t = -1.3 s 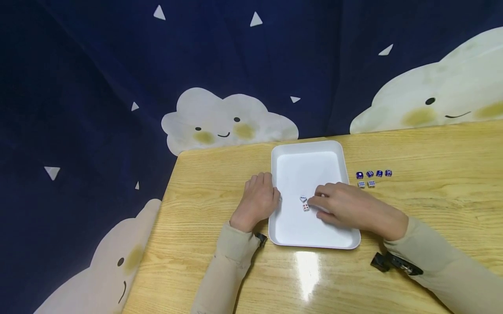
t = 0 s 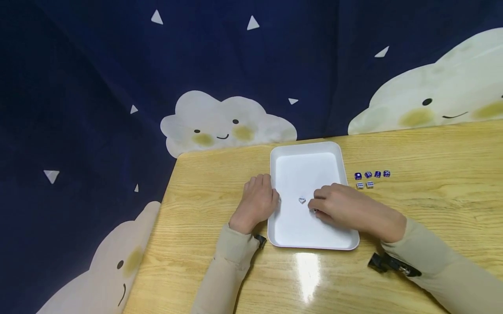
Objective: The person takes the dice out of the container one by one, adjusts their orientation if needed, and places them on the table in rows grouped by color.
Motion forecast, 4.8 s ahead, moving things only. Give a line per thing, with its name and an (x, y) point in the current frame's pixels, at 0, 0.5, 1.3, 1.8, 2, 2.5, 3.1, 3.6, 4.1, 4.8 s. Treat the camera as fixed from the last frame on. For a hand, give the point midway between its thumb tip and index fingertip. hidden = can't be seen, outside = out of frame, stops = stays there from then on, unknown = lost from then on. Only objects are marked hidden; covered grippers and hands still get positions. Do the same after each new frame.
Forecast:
white die with red four on top: (312, 210) (323, 200) (340, 185) (348, 180) (352, 178) (358, 177) hidden hidden hidden hidden
right hand: (317, 212) (326, 200) (342, 187) (351, 181) (354, 180) (361, 178) (371, 181) (374, 182) (379, 184) (371, 184)

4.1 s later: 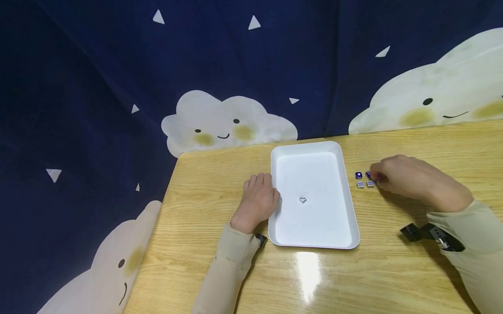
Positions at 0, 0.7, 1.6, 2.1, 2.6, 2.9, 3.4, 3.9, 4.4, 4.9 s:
white die with blue pips: (303, 200) (303, 200) (303, 200) (303, 200) (303, 200) (303, 197) (301, 191) (308, 187) (332, 185) (348, 180)
right hand: (379, 183) (372, 183) (324, 173) (304, 186) (306, 200) (306, 201) (304, 194) (310, 191) (334, 188) (351, 182)

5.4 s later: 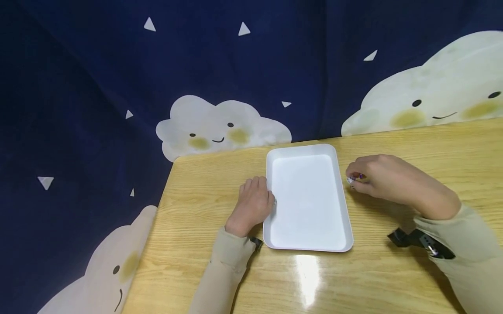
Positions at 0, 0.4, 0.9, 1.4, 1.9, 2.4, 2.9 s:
white die with blue pips: (350, 181) (359, 181) (366, 180) (372, 180) (380, 180) stops
right hand: (356, 183) (364, 184) (369, 182) (375, 180) (382, 181) stops

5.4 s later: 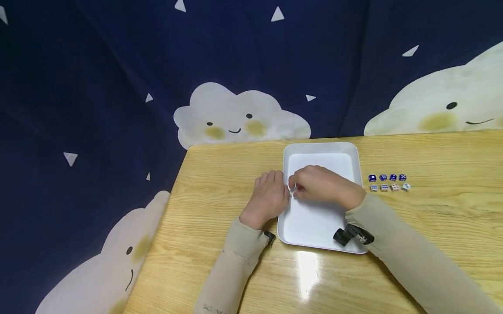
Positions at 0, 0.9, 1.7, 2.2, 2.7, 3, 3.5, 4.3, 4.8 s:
white die with single red pip: (292, 193) (293, 194) (296, 191) (305, 184) (333, 179) (353, 178) (377, 179) (407, 179) (416, 184)
right hand: (296, 192) (301, 196) (303, 193) (309, 186) (338, 181) (356, 181) (380, 181) (407, 180) (416, 184)

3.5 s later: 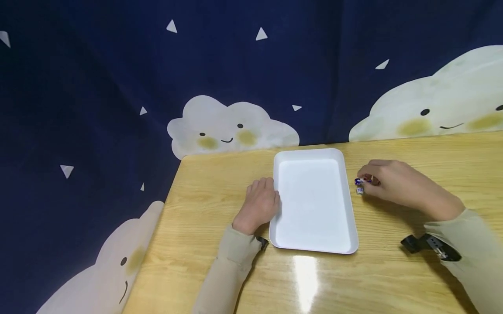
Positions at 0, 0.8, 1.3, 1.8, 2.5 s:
white die with single red pip: (361, 181) (388, 180) (397, 185) (399, 187) (400, 188)
right hand: (364, 183) (388, 181) (397, 185) stops

